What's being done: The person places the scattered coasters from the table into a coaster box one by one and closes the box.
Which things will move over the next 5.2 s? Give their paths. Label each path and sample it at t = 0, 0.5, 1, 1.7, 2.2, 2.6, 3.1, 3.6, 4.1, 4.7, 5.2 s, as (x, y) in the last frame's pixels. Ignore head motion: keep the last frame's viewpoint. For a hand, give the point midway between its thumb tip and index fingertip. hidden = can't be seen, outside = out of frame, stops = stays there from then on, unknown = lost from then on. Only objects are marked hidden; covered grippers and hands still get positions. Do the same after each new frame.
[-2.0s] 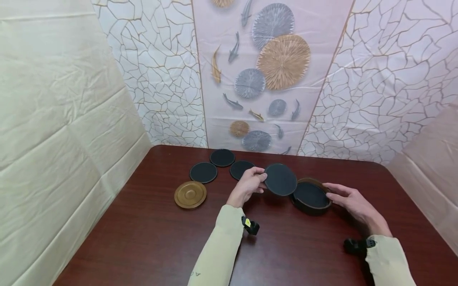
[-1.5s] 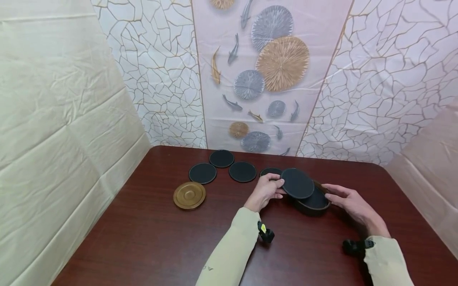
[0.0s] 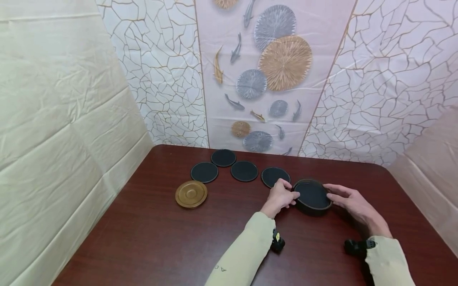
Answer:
left hand: (298, 190) (295, 187) (287, 182) (268, 175) (271, 180) (271, 178) (273, 176) (274, 176) (272, 171) stops

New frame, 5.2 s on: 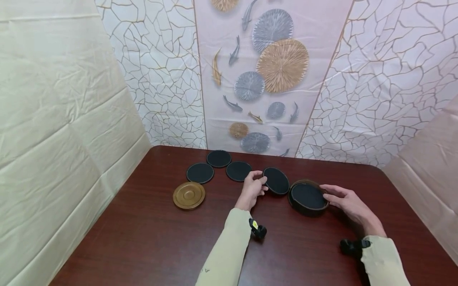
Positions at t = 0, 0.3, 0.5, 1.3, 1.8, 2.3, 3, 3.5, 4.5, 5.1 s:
black round coaster: (276, 181) (275, 181) (275, 180) (280, 179) (289, 181) (299, 186) (305, 192) stops
left hand: (269, 173) (268, 174) (267, 174) (270, 173) (278, 176) (288, 180) (293, 184) (294, 185) (294, 186) (274, 173)

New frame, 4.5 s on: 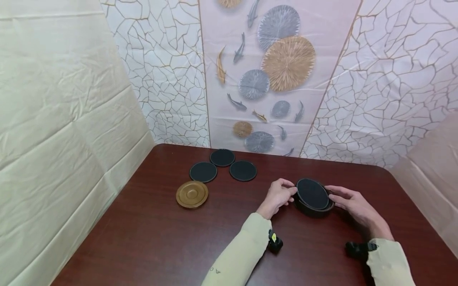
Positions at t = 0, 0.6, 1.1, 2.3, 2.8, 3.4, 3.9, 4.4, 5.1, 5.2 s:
black round coaster: (243, 171) (243, 171) (243, 171) (245, 171) (246, 171) (246, 171) (249, 171) (254, 169) (266, 175) (268, 176)
left hand: (299, 186) (278, 173) (259, 165) (240, 168) (242, 171) (238, 166) (241, 162) (246, 163) (257, 167) (259, 168)

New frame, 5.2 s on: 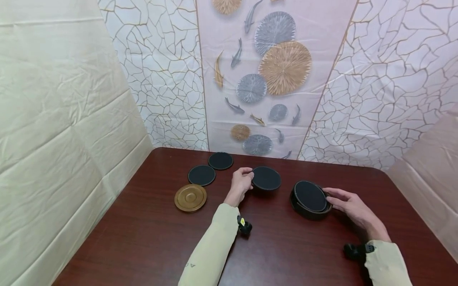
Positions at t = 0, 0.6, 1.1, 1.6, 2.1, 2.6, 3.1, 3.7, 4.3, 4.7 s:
black round coaster: (266, 178) (276, 180) (285, 184) (296, 188) (306, 192) (313, 196) stops
left hand: (257, 170) (267, 172) (276, 174) (286, 177) (296, 181) (302, 186) (289, 178) (269, 167) (246, 162) (232, 156)

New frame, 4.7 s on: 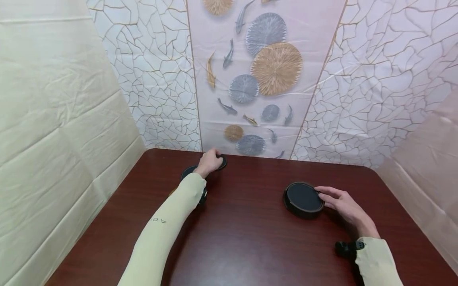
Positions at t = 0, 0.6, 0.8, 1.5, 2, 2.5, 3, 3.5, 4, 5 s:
black round coaster: (222, 163) (222, 163) (222, 163) (216, 162) (217, 163) (220, 160) (220, 160) (227, 156) (232, 157) (258, 167)
left hand: (226, 156) (210, 155) (211, 155) (214, 160) (214, 159) (213, 153) (219, 151) (223, 148) (226, 150) (249, 160)

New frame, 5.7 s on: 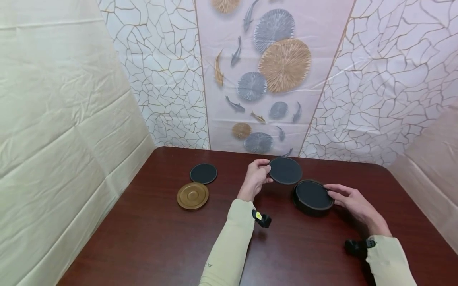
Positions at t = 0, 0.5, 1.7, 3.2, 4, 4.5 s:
black round coaster: (285, 170) (300, 180) (313, 192) stops
left hand: (275, 163) (288, 172) (302, 182) (263, 163) (229, 164) (212, 163)

